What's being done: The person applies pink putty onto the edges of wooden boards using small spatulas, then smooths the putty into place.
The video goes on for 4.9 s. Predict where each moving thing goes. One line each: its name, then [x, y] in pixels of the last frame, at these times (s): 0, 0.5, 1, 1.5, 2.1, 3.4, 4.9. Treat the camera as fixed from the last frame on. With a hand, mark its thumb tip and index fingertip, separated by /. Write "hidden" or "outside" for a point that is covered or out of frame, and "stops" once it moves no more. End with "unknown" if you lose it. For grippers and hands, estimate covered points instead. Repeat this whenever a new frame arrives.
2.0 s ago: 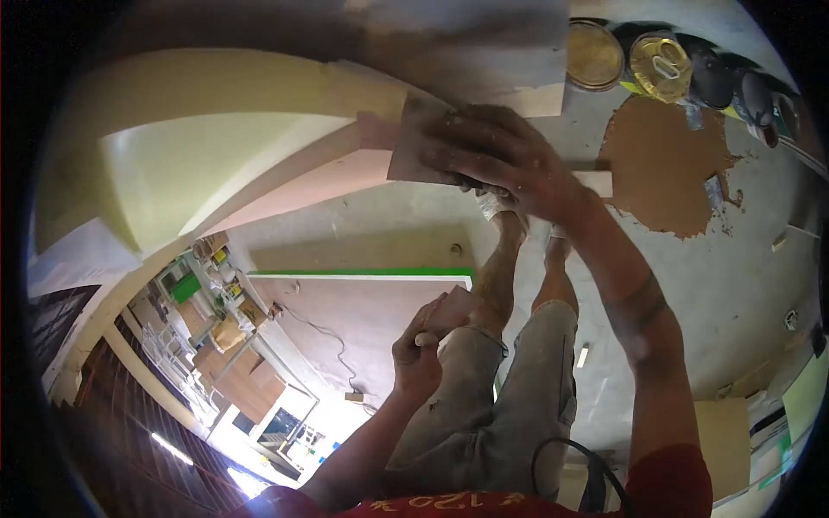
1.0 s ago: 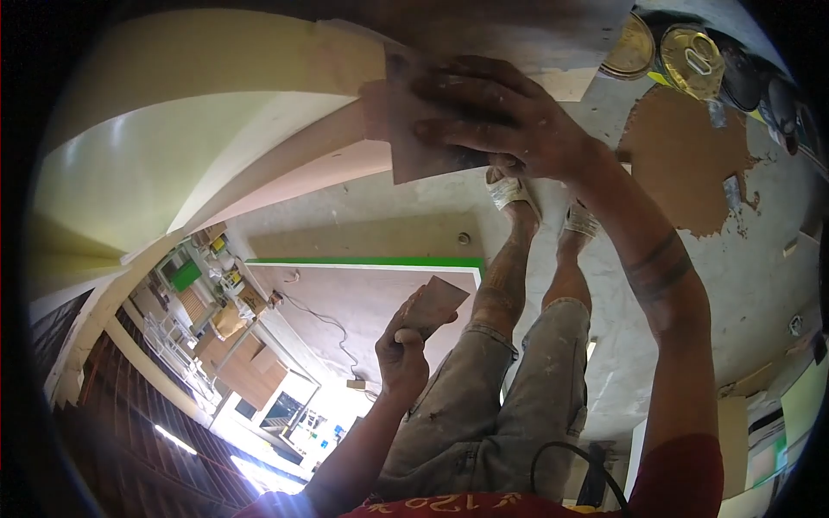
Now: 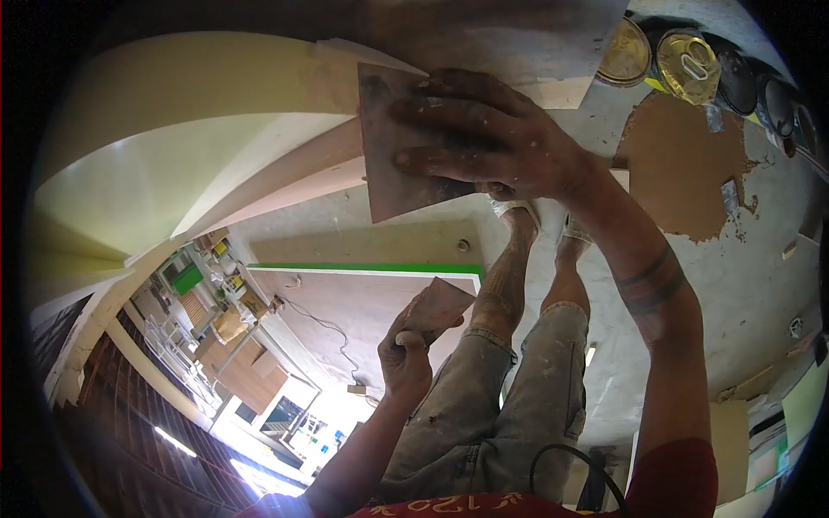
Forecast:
wide metal scraper with wooden grip: [408, 142] [467, 153] [501, 356] [550, 249] [417, 135] [441, 149] [452, 166]
putty knife loaded with pink putty: [437, 308] [438, 303] [427, 336] [408, 388] [398, 421] [393, 430] [443, 399]
left hand: [406, 329]/[427, 303] [416, 308]/[418, 293] [487, 286]/[494, 259] [355, 344]/[390, 334] [340, 372]/[388, 373] [343, 378]/[370, 378] [406, 357]/[437, 344]
right hand: [455, 170]/[410, 156] [508, 179]/[464, 160] [543, 379]/[512, 388] [590, 298]/[540, 274] [497, 230]/[355, 172] [488, 198]/[453, 146] [510, 187]/[466, 161]

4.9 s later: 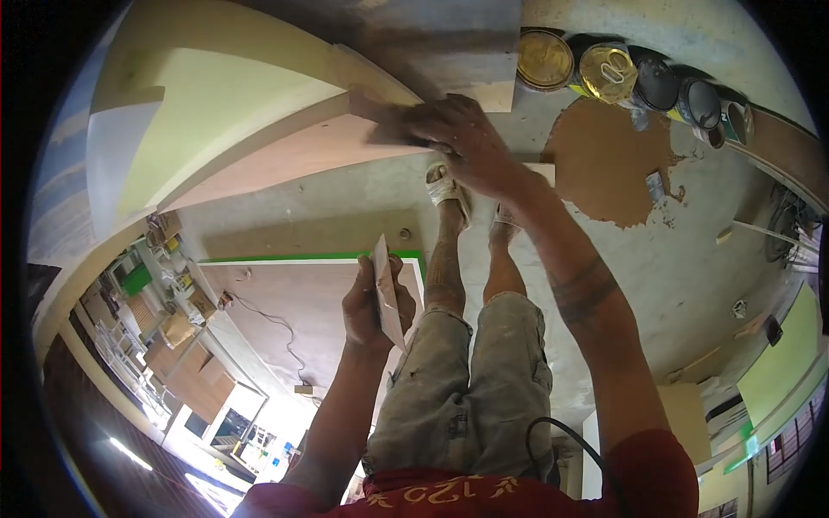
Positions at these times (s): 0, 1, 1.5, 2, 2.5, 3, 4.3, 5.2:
wide metal scraper with wooden grip: [399, 127] [488, 265] [486, 176] [440, 162] [450, 141] [463, 145] [437, 153] [470, 151]
putty knife loaded with pink putty: [387, 293] [411, 234] [388, 279] [390, 267] [375, 254] [388, 247] [385, 236] [367, 236]
left hand: [359, 260]/[383, 241] [368, 230]/[382, 216] [367, 265]/[378, 261] [364, 245]/[378, 246] [352, 232]/[366, 233] [362, 221]/[376, 224] [364, 212]/[378, 216] [345, 193]/[369, 198]
right hand: [436, 142]/[408, 123] [506, 266]/[510, 258] [494, 185]/[490, 176] [437, 170]/[442, 157] [448, 141]/[447, 136] [464, 148]/[467, 140] [449, 153]/[445, 147] [472, 157]/[475, 150]

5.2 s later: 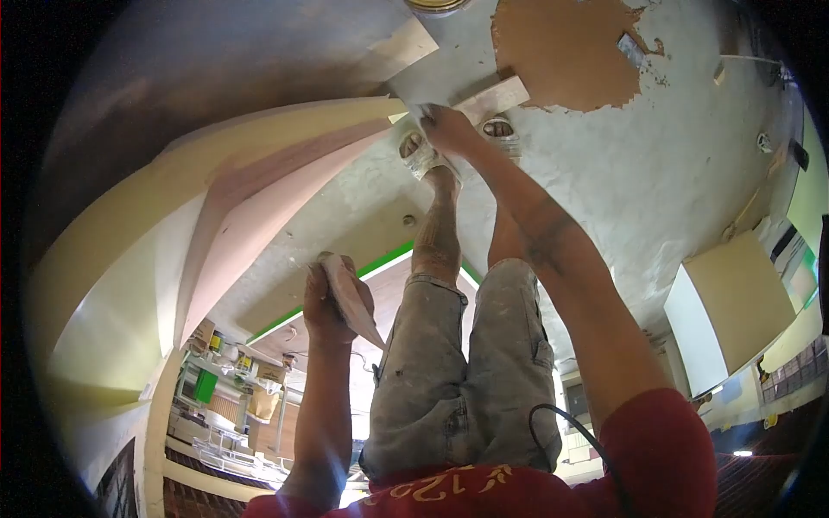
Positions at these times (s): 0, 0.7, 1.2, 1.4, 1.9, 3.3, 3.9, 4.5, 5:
wide metal scraper with wooden grip: [417, 117] [310, 146] [434, 261] [474, 243] [451, 129] [410, 115] [393, 114] [459, 290] [456, 126]
putty knife loaded with pink putty: [351, 299] [347, 296] [349, 268] [402, 278] [507, 265] [481, 259] [477, 260] [464, 268] [453, 275]
left hand: [301, 268]/[328, 259] [299, 263]/[324, 252] [356, 341]/[345, 277] [425, 305]/[415, 270] [469, 275]/[495, 253] [440, 261]/[469, 246] [435, 264]/[465, 246] [433, 258]/[450, 244] [417, 261]/[443, 249]
right hand: [422, 122]/[422, 111] [303, 136]/[318, 140] [480, 259]/[461, 232] [545, 228]/[496, 218] [457, 127]/[448, 120] [410, 107]/[412, 103] [390, 118]/[387, 107] [499, 294]/[471, 294] [454, 134]/[455, 124]

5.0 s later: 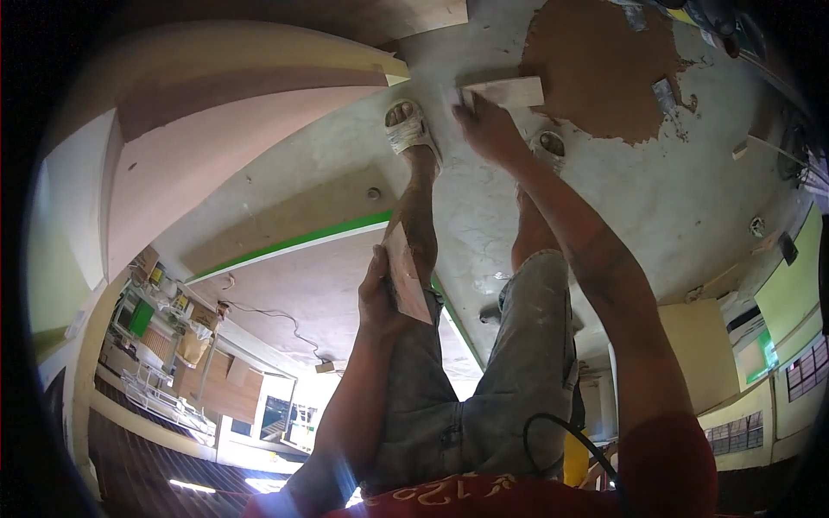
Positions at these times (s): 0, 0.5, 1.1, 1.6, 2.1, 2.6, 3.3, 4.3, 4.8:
wide metal scraper with wooden grip: [460, 104] [388, 75] [387, 274] [496, 168] [458, 154] [353, 85] [371, 69] [458, 205] [393, 75]
putty knife loaded with pink putty: [407, 275] [396, 279] [390, 251] [384, 224] hidden hidden [454, 247] [331, 326] [326, 361]
left hand: [369, 248]/[403, 241] [352, 257]/[392, 238] [389, 246]/[413, 234] [352, 249]/[358, 219] [417, 249]/[410, 219] [443, 238]/[448, 233] [444, 231]/[447, 231] [303, 309]/[317, 254] [284, 315]/[306, 314]
right hand: [455, 112]/[459, 101] [383, 62]/[386, 57] [452, 291]/[407, 287] [499, 188]/[492, 174] [495, 149]/[474, 131] [349, 87]/[356, 61] [364, 58]/[366, 63] [499, 249]/[458, 237] [388, 60]/[399, 66]

